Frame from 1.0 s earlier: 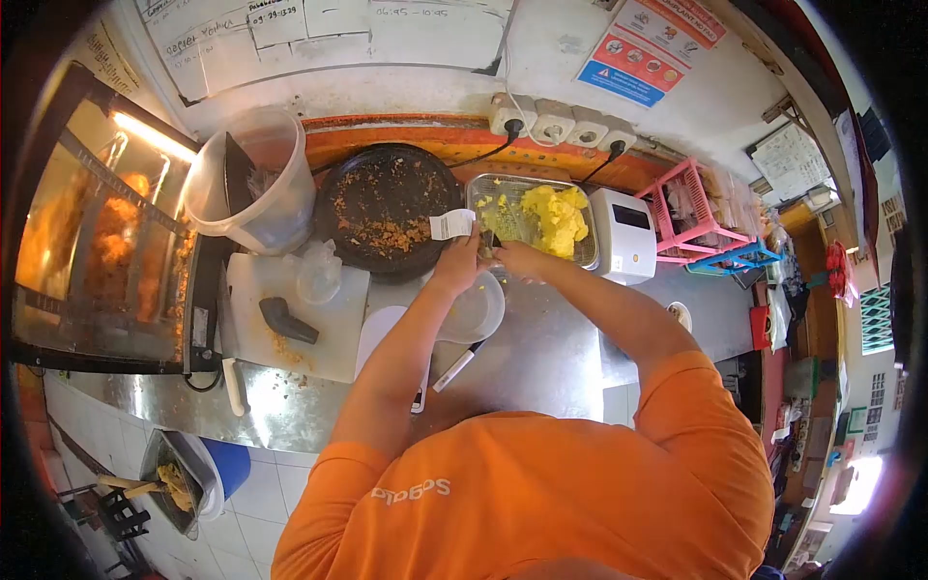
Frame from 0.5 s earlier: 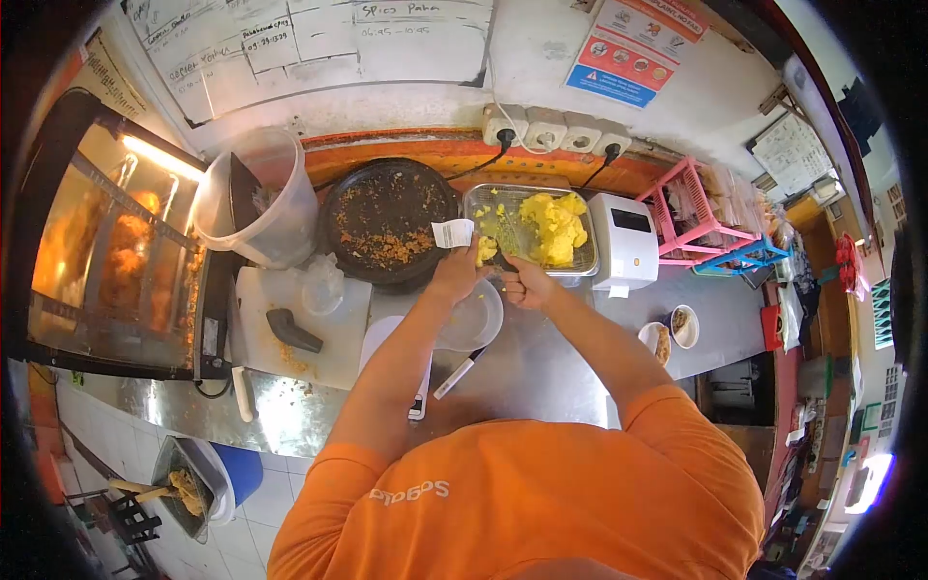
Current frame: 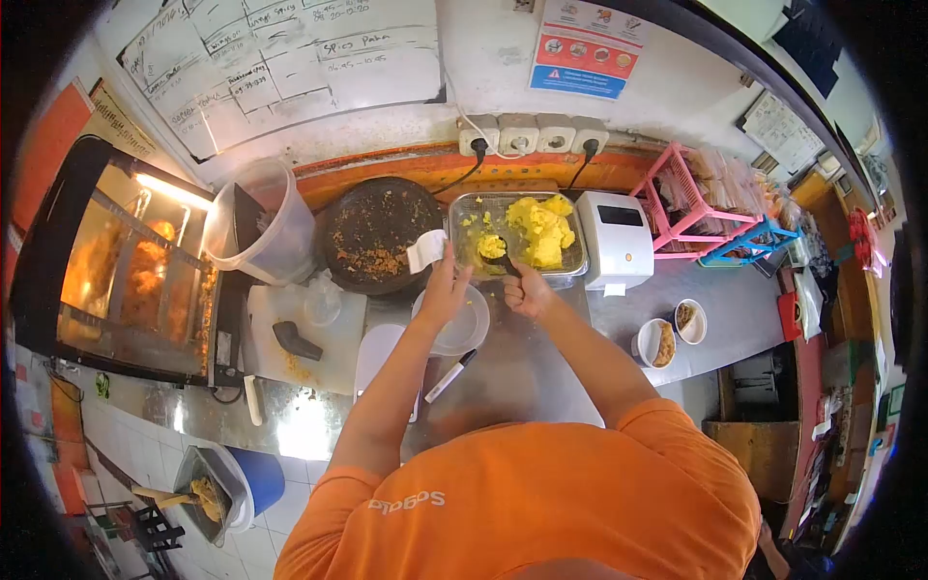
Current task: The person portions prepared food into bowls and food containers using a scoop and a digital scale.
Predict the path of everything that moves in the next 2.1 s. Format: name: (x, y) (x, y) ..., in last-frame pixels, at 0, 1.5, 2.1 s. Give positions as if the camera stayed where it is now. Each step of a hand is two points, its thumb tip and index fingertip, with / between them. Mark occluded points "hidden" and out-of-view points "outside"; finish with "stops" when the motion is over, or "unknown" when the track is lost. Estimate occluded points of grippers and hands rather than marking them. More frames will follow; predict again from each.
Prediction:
white paper receipt: (426, 251) (632, 378) (572, 382)
black serving scoop: (502, 258) (707, 327) (713, 319)
portion of yellow scrambled egg: (492, 246) (701, 327) (698, 332)
left hand: (471, 273)/(449, 245) (626, 390)/(625, 365) (563, 396)/(563, 374)
right hand: (512, 259)/(514, 274) (709, 339)/(707, 335) (709, 332)/(713, 322)

